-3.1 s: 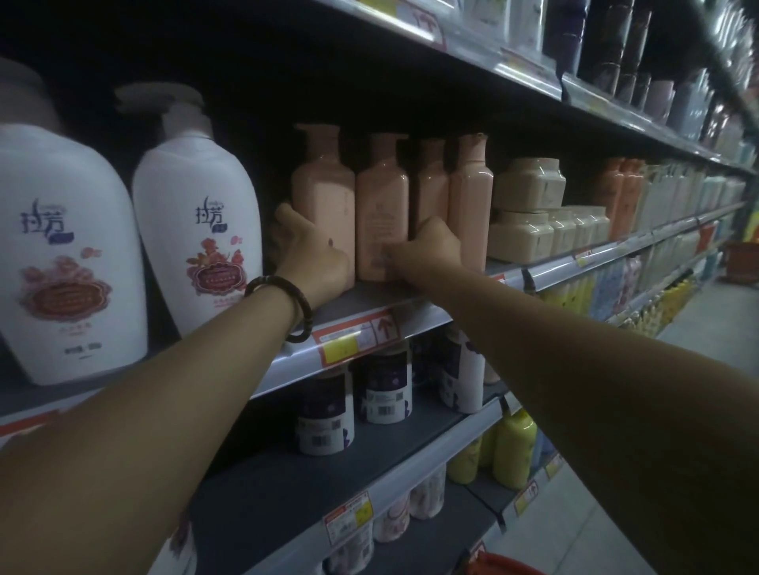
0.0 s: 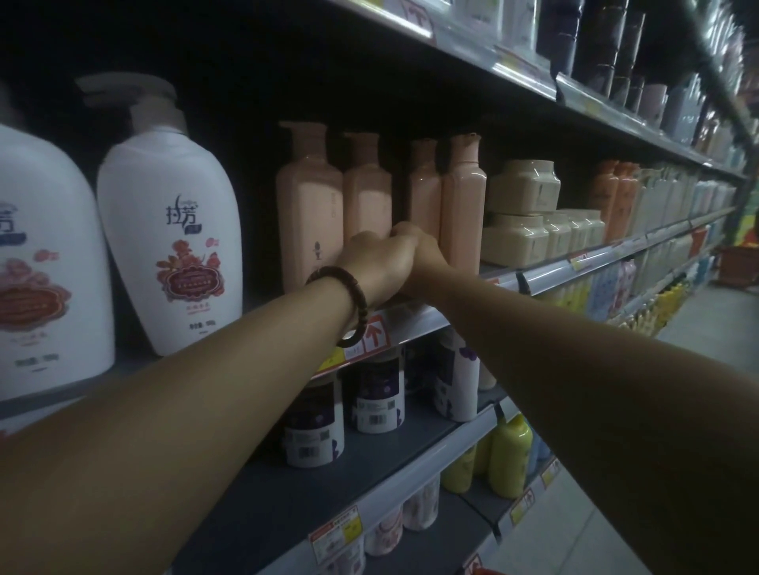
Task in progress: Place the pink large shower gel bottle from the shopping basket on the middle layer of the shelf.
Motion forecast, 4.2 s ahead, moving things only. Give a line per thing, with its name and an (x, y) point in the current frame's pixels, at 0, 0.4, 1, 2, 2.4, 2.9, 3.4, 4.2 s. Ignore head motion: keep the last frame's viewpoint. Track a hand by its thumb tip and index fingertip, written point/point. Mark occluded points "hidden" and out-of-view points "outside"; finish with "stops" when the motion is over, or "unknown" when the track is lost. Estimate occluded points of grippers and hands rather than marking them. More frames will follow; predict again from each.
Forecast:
pink pump bottle: (464, 211) (464, 211) (464, 211) (458, 211) (453, 212) (452, 211) (435, 215) (396, 214)

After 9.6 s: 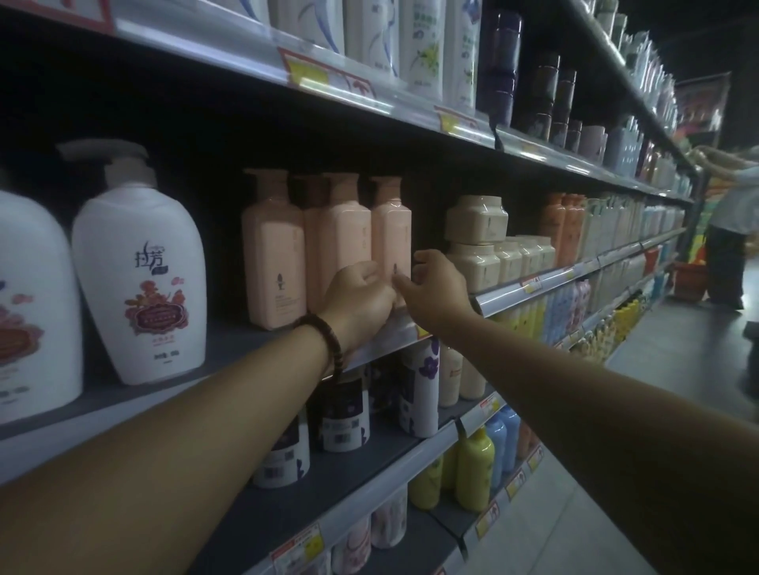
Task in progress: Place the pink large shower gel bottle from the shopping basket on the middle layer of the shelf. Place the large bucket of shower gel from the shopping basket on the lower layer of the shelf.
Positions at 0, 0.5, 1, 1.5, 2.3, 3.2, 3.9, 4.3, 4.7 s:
right hand: (393, 270)/(406, 264) (408, 340)/(412, 315) (433, 534)/(429, 499) outside outside outside outside outside outside

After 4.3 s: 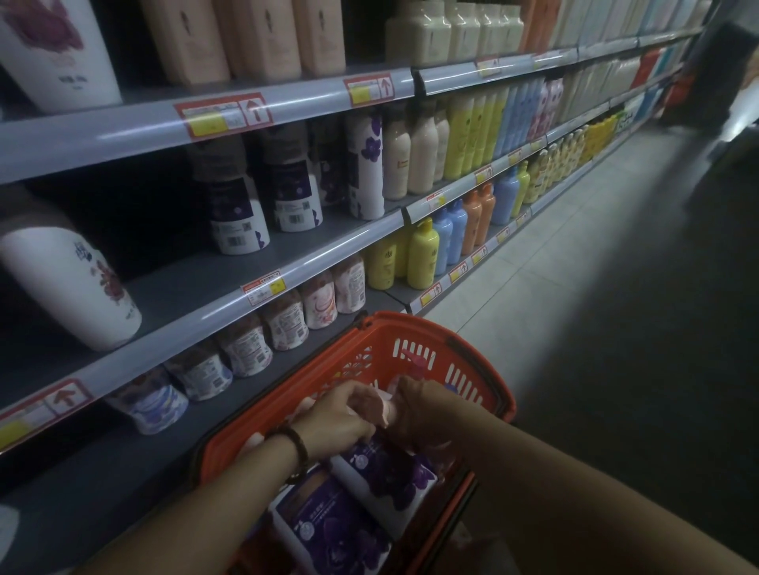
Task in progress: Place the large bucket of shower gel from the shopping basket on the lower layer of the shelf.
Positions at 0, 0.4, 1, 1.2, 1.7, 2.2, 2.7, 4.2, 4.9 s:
pink pump bottle: (403, 423) (400, 419) (379, 357) (371, 338) (343, 317) (321, 301) (270, 245) outside outside
left hand: (367, 436)/(377, 397) (375, 433)/(379, 388) (401, 409)/(371, 372) (396, 391)/(367, 357) (361, 346)/(344, 326) (324, 309)/(305, 283) (273, 258)/(247, 224) outside (199, 4)/outside
right hand: (392, 429)/(395, 402) (399, 429)/(407, 387) (367, 351)/(394, 330) (353, 334)/(388, 305) (333, 302)/(367, 287) (352, 299)/(342, 283) (299, 279)/(287, 240) outside (221, 24)/outside

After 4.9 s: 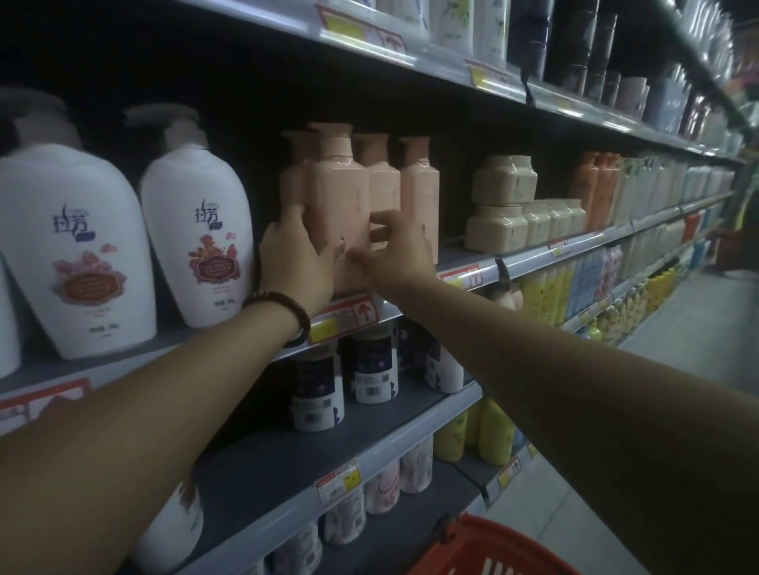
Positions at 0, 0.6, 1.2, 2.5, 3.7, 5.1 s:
left hand: (337, 235)/(304, 200) (350, 270)/(319, 218) (358, 263)/(323, 217) outside outside unknown
right hand: (350, 246)/(370, 216) (354, 254)/(358, 228) (358, 255)/(365, 233) (387, 524)/(380, 505) outside unknown

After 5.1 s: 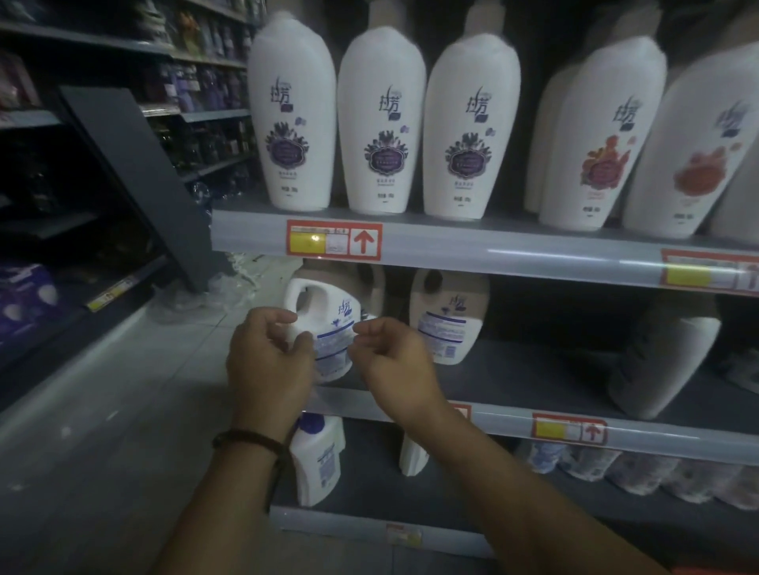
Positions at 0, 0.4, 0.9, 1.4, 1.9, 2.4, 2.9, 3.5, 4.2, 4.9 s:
white shower gel jug with handle: (325, 326) (322, 322) (321, 321) (317, 317) (309, 312) (311, 310) (316, 318) (323, 320) (327, 317) (330, 318)
left hand: (305, 334)/(293, 319) (317, 329)/(280, 290) (322, 329)/(298, 298) (306, 318)/(297, 314) (327, 310)/(322, 314) (317, 312)/(314, 308) (328, 335)/(288, 288) (338, 344)/(310, 294) (331, 342)/(312, 295) (429, 318)/(424, 301)
right hand: (354, 348)/(356, 334) (335, 342)/(355, 312) (311, 346)/(338, 300) (296, 351)/(321, 305) (295, 327)/(316, 309) (312, 319)/(324, 303) (334, 346)/(335, 341) (340, 343)/(341, 313) (354, 351)/(347, 327) (434, 335)/(433, 318)

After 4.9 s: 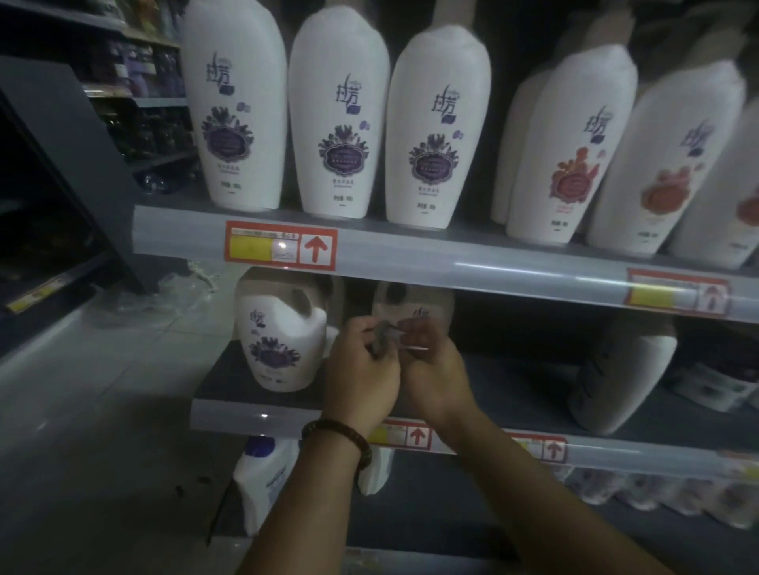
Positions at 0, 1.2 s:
white shower gel jug with handle: (414, 313) (414, 328)
left hand: (391, 334)/(386, 316) (413, 361)/(415, 317)
right hand: (396, 351)/(396, 333) (418, 357)/(433, 330)

